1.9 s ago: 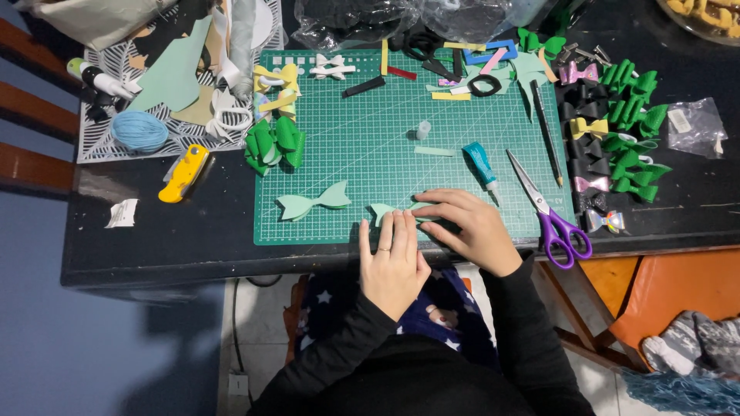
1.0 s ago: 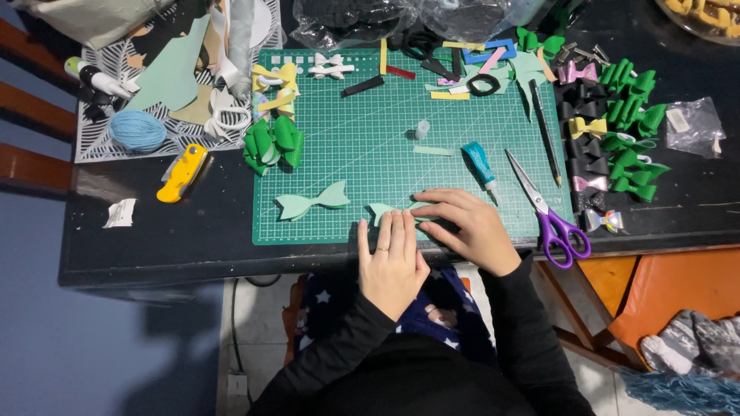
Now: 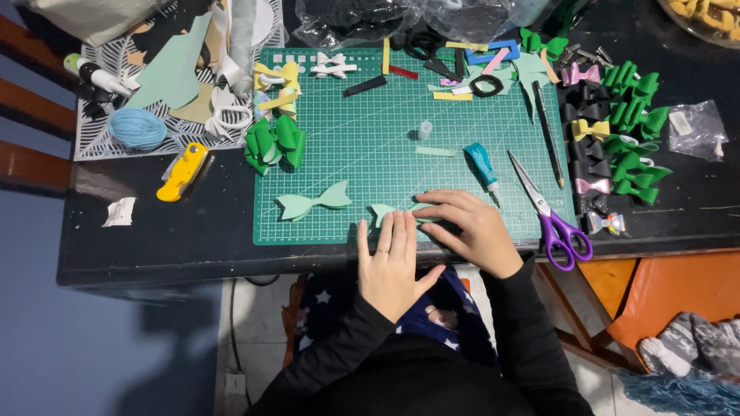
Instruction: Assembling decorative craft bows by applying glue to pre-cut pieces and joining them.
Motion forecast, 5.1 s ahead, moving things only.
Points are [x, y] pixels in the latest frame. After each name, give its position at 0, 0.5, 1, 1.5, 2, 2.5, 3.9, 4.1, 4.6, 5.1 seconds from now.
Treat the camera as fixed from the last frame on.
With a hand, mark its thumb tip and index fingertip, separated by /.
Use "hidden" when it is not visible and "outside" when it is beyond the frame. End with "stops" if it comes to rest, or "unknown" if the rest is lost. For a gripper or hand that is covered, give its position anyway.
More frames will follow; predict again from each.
left hand: [442, 264]/[406, 213] [444, 264]/[406, 213] [442, 264]/[406, 212] [442, 262]/[405, 212] [443, 262]/[406, 212] [443, 256]/[405, 211] [432, 246]/[404, 208] stops

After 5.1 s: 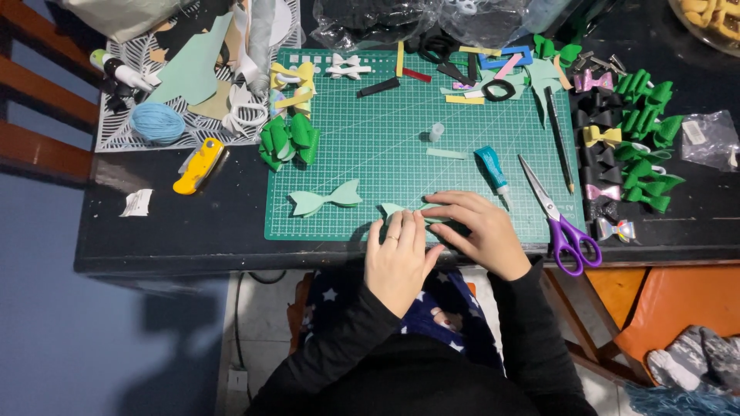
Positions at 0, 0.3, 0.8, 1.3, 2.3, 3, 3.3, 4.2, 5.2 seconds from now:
mint green bow: [413, 215] [413, 215] [413, 215] [413, 215] [413, 215] [413, 215] [413, 215] [412, 218] [337, 231]
left hand: [441, 247]/[415, 210] [442, 249]/[415, 210] [443, 252]/[416, 211] [446, 260]/[416, 212] [448, 259]/[417, 212] [449, 253]/[418, 212] [450, 259]/[417, 213] [449, 266]/[425, 217] [347, 238]/[341, 232]
right hand: [435, 229]/[429, 213] [435, 229]/[429, 212] [434, 229]/[431, 193] [434, 228]/[438, 208] [436, 229]/[435, 217] [440, 230]/[438, 217] [437, 228]/[438, 198] [436, 230]/[438, 199] [512, 137]/[507, 87]

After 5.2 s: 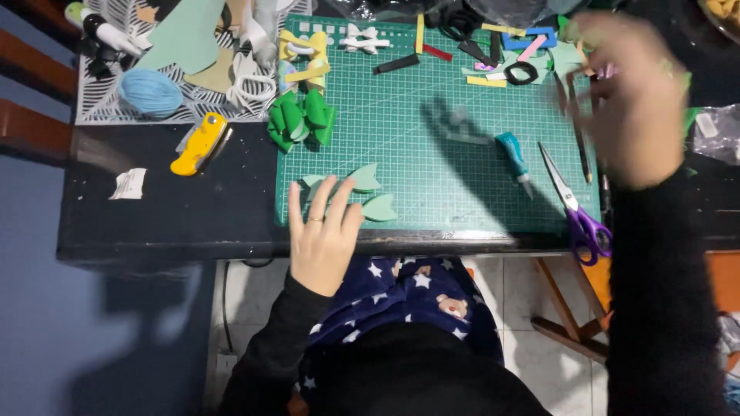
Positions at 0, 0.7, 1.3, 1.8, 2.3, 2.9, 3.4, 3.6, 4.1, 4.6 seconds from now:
clear tube jar of white hair ties: hidden hidden [478, 276] [444, 295] [443, 267] [444, 251] [445, 246] [449, 242] stops
black round jar lid: hidden hidden [529, 268] [484, 258] [478, 214] [482, 212] [486, 210] [487, 206] [483, 201] [486, 198]
left hand: [358, 217]/[353, 211] [382, 235]/[377, 210] [484, 297]/[472, 237] [464, 310]/[470, 259] [470, 269]/[456, 208] [471, 259]/[459, 197] [471, 257]/[448, 184] [473, 254]/[434, 175] [475, 249]/[454, 186] [475, 245]/[458, 190]

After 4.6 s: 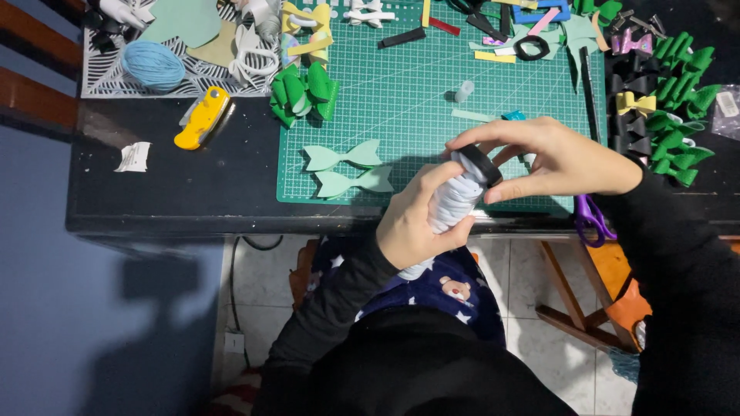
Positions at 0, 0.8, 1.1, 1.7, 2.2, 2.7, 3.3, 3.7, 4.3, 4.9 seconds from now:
black round jar lid: [480, 164] [496, 152] [492, 159] [497, 36] [513, 21] [522, 87] stops
white hair tie: hidden [469, 165] [468, 165] [479, 35] [453, 123] stops
white hair tie: hidden hidden hidden [480, 35] [436, 42] stops
white hair tie: hidden hidden hidden [480, 35] [479, 55] stops
bunch of white hair ties: hidden hidden hidden hidden hidden hidden [466, 171] [465, 175] [461, 161] [454, 45]
left hand: [472, 221]/[454, 163] [467, 221]/[455, 165] [466, 220]/[452, 169] [460, 223]/[446, 172] [458, 223]/[442, 170] [460, 224]/[443, 171] [462, 225]/[447, 164] [463, 226]/[445, 152] [462, 226]/[454, 181] [458, 223]/[446, 182]
right hand: [490, 203]/[454, 147] [478, 188]/[460, 145] [469, 188]/[450, 159] [469, 51]/[476, 34] [491, 28]/[495, 26] [537, 53]/[536, 39] [476, 202]/[468, 176] [467, 194]/[465, 173] [480, 163]/[464, 159] [465, 52]/[474, 37]

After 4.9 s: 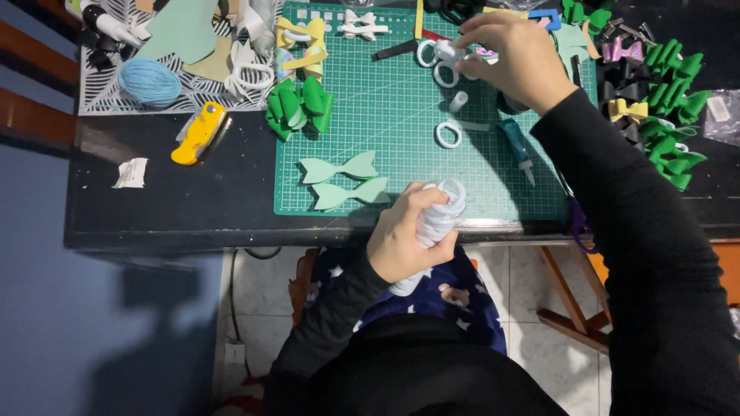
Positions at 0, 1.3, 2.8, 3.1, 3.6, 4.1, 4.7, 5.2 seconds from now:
clear tube jar of white hair ties: [429, 233] [430, 242] [419, 269] [415, 281] [409, 298] [408, 297] [416, 312] [428, 322]
black round jar lid: [512, 102] [452, 195] [449, 221] [468, 235] [463, 279] [456, 265] [467, 279] [467, 298]
left hand: [455, 235]/[442, 195] [460, 246]/[435, 188] [459, 258]/[423, 164] [458, 279]/[470, 197] [443, 318]/[483, 274] [445, 309]/[477, 280] [455, 322]/[490, 256] [436, 350]/[446, 323]
right hand: [460, 64]/[468, 49] [461, 213]/[451, 175] [447, 245]/[427, 191] [473, 263]/[443, 215] [484, 320]/[440, 263] [471, 298]/[434, 243] [480, 315]/[442, 262] [489, 318]/[447, 301]

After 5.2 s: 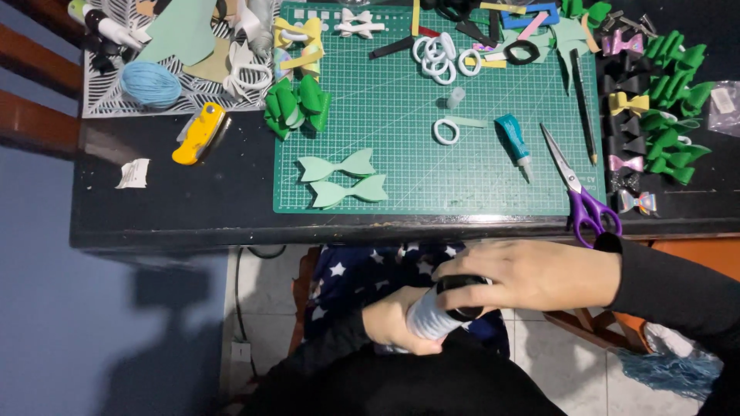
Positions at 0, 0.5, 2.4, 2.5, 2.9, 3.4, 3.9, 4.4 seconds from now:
mint green bow: [349, 191] [349, 191] [356, 192] [356, 193] [414, 195] [431, 188] stops
teal glue tube: [513, 143] [513, 143] [513, 143] [513, 143] [516, 142] [534, 134] [509, 156] [471, 170]
left hand: [435, 348]/[445, 321] [443, 340]/[447, 308] [356, 205]/[350, 187] [358, 204]/[353, 189] [413, 197]/[415, 187] [419, 208]/[416, 186] [466, 251]/[453, 201] [477, 247]/[450, 196]
right hand: [485, 315]/[443, 298] [477, 328]/[445, 269] unknown

